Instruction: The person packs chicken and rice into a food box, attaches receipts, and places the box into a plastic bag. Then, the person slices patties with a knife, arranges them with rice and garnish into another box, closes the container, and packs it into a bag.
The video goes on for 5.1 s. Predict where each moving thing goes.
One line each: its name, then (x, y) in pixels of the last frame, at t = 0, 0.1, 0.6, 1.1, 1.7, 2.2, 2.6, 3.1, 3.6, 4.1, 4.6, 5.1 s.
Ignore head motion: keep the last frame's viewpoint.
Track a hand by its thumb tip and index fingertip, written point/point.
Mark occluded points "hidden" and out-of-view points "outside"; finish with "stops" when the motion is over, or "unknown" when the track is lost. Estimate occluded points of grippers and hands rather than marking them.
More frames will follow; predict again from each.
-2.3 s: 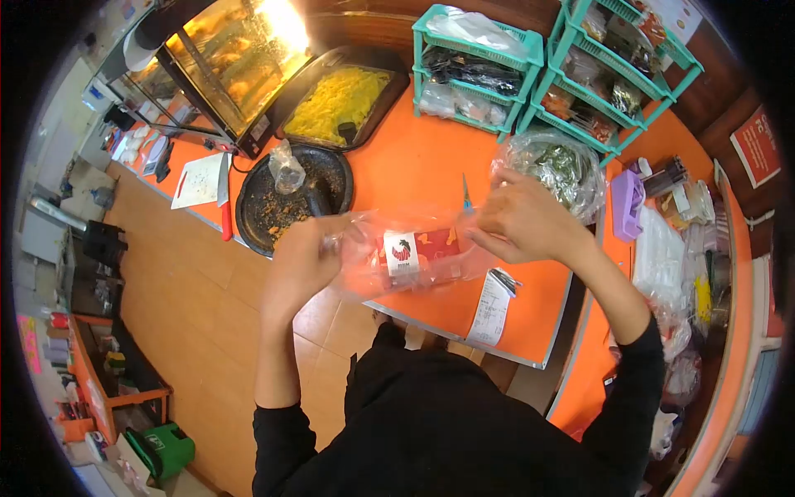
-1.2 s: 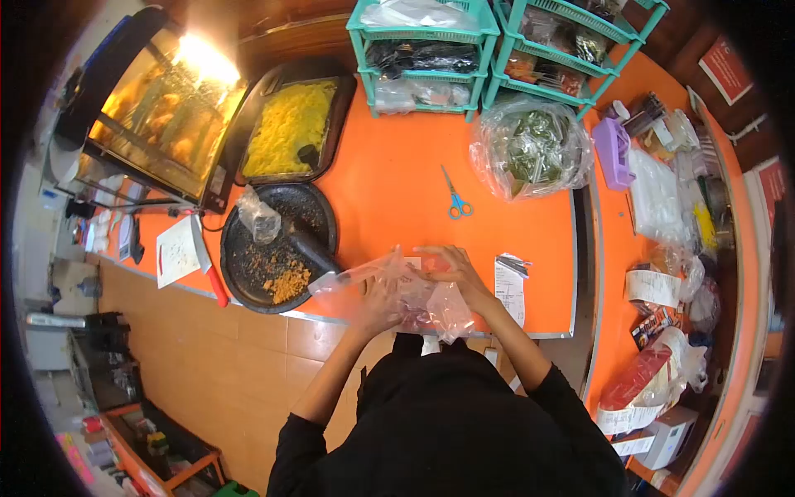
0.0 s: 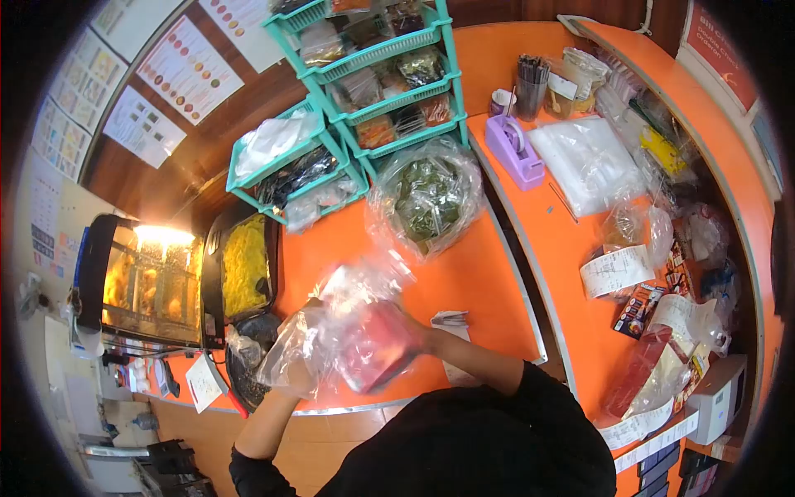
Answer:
red food box: (376, 347) (384, 332) (377, 339) (377, 339) (371, 354) (375, 347) (374, 348) (377, 353) (376, 358) (378, 354) (371, 345) (370, 325)
clear plastic bag: (345, 326) (366, 340) (361, 342) (363, 346) (352, 348) (356, 337) (347, 344) (352, 346) (351, 350) (353, 347) (351, 340) (349, 324)
left hand: (331, 337)/(333, 317) (345, 332)/(349, 317) (351, 337)/(343, 326) (355, 348)/(359, 348) (359, 344)/(359, 333) (356, 342)/(348, 341) (356, 342)/(351, 342) (362, 342)/(354, 340) (358, 345)/(355, 343) (362, 344)/(356, 341) (352, 338)/(339, 335) (487, 194)/(496, 196)
right hand: (380, 336)/(367, 291) (388, 334)/(368, 313) (488, 88)/(487, 90) (489, 76)/(490, 78) (365, 329)/(367, 327) (366, 350)/(365, 342) (358, 338)/(357, 338) (361, 337)/(361, 335) (361, 342)/(361, 337) (362, 329)/(364, 325) (379, 328)/(380, 320) (529, 147)/(531, 159)

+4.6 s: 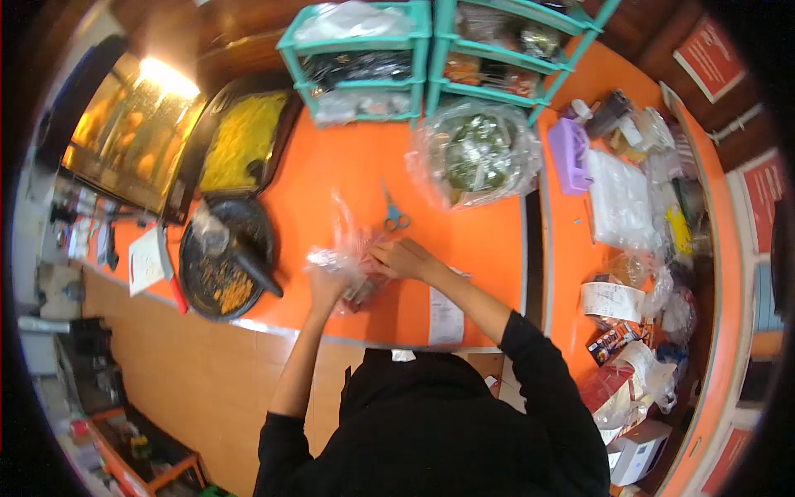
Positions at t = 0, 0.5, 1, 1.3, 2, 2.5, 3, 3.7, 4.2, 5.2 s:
red food box: (361, 273) (371, 252) stops
clear plastic bag: (348, 261) (356, 243) (356, 243) (356, 243) (356, 243) (343, 245) (354, 240) stops
white paper receipt: (446, 313) (446, 313) (446, 313) (446, 313) (351, 285) (330, 284) (341, 284) stops
takeaway promo flyer: hidden hidden hidden hidden hidden hidden hidden (669, 329) (664, 335) (686, 335)
left hand: (350, 259)/(335, 251) (556, 182)/(558, 187) (586, 185)/(579, 188) (527, 214)/(523, 215) (321, 264)/(321, 266) (322, 248)/(323, 241) unknown
right hand: (384, 259)/(387, 251) (589, 163)/(585, 173) (587, 240)/(585, 247) (563, 247)/(568, 263) (374, 302)/(373, 299) (379, 286)/(394, 285) unknown

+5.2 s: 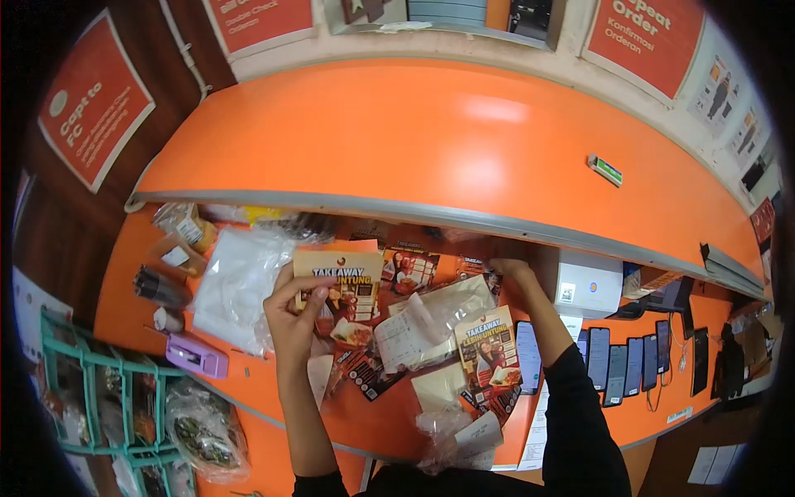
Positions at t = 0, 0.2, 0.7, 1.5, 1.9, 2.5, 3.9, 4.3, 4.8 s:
small metal stapler: (299, 487) (299, 487) (299, 487) (299, 487) (299, 487) (299, 487) outside outside (277, 488)
takeaway promo flyer: (338, 299) (320, 363) (294, 435) (313, 472) (304, 496) outside outside stops
left hand: (327, 289)/(328, 275) (306, 356)/(299, 339) (275, 436)/(271, 421) outside outside outside outside outside outside
right hand: (491, 283)/(490, 274) (494, 288)/(492, 280) (497, 251)/(497, 239) (286, 493)/(284, 487) outside outside outside outside outside/(268, 491)

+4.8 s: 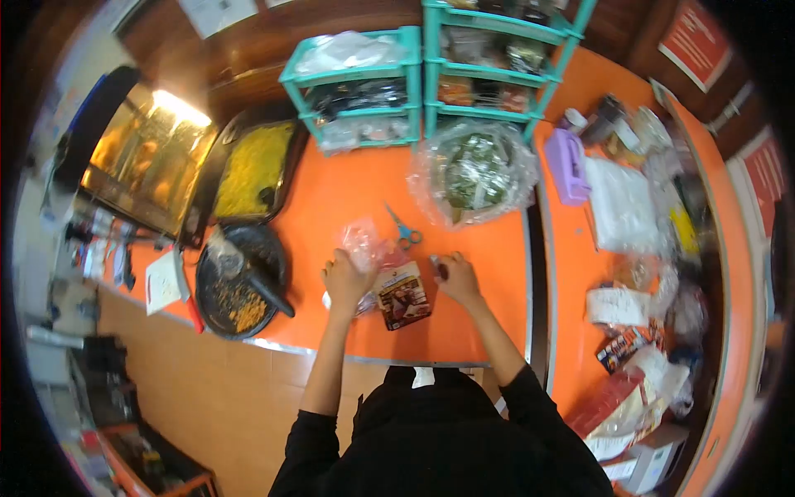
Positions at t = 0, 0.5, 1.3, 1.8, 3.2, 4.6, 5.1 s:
red food box: (381, 270) (426, 279) (580, 386) (591, 392) (586, 380) stops
clear plastic bag: (366, 256) (407, 260) (593, 355) (606, 368) (591, 370) stops
white paper receipt: (345, 302) (378, 317) (554, 382) (572, 404) (576, 409) stops
takeaway promo flyer: (402, 296) (442, 309) (585, 374) (600, 371) (591, 344) hidden hidden
left hand: (363, 256)/(343, 243) (409, 269)/(408, 246) (607, 361)/(610, 352) (612, 372)/(617, 353) (484, 417)/(479, 419) (393, 302)/(394, 316) (489, 269)/(484, 280)
right hand: (432, 272)/(437, 259) (474, 349)/(481, 334) (576, 405)/(571, 396) (571, 430)/(572, 419) outside (633, 228)/(637, 221) (648, 201)/(648, 201)

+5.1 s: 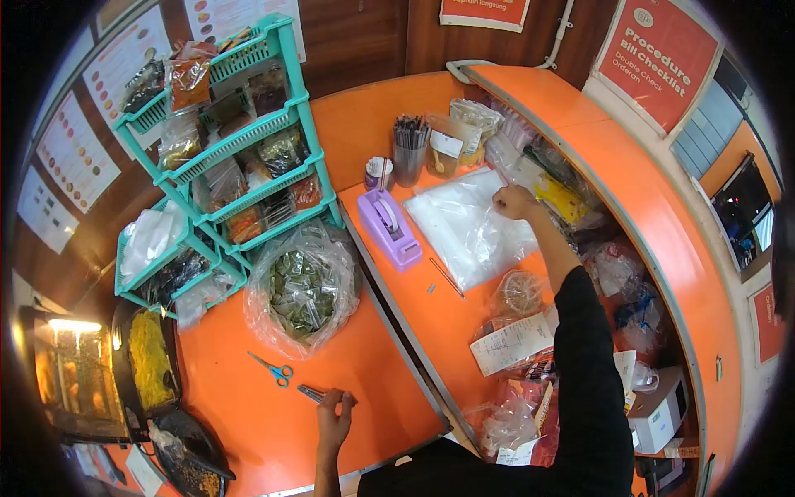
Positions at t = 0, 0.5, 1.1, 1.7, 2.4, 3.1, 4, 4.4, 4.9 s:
clear plastic bag: (478, 224) (442, 283) (305, 403) outside outside outside outside outside outside
left hand: (345, 390)/(349, 399) (461, 385)/(458, 327) (269, 466)/(275, 420) outside unknown
right hand: (499, 202)/(501, 201) (484, 302)/(488, 296) (284, 385)/(281, 371) outside outside outside outside outside outside

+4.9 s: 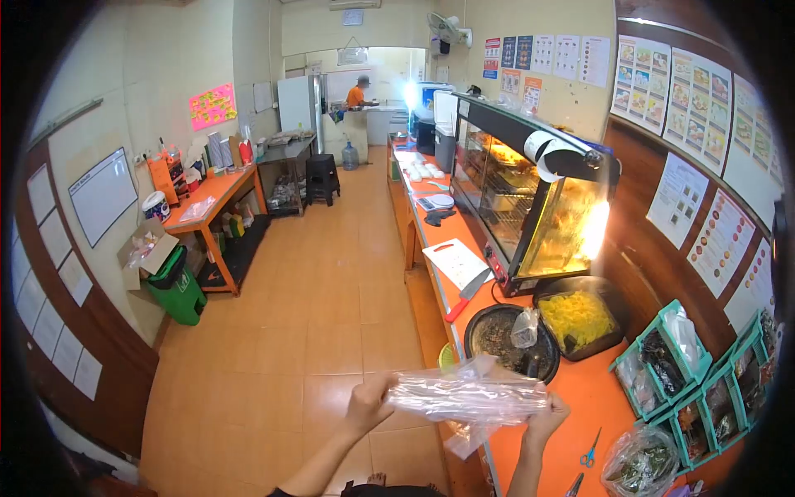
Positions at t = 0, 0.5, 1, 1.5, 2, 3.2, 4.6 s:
clear plastic bag: (470, 400) (461, 395) (448, 383) (441, 392) (454, 403) (426, 415) (477, 458)
left hand: (393, 386)/(394, 373) (396, 396)/(398, 382) (434, 404)/(434, 391) (414, 407)/(409, 401) (411, 411)/(407, 413) (385, 402)/(384, 380) (439, 441)/(452, 428)
right hand: (540, 385)/(533, 398) (516, 392)/(515, 390) (452, 401)/(463, 385) (459, 409)/(465, 394) (503, 395)/(504, 389) (492, 434)/(480, 434) (510, 473)/(523, 469)

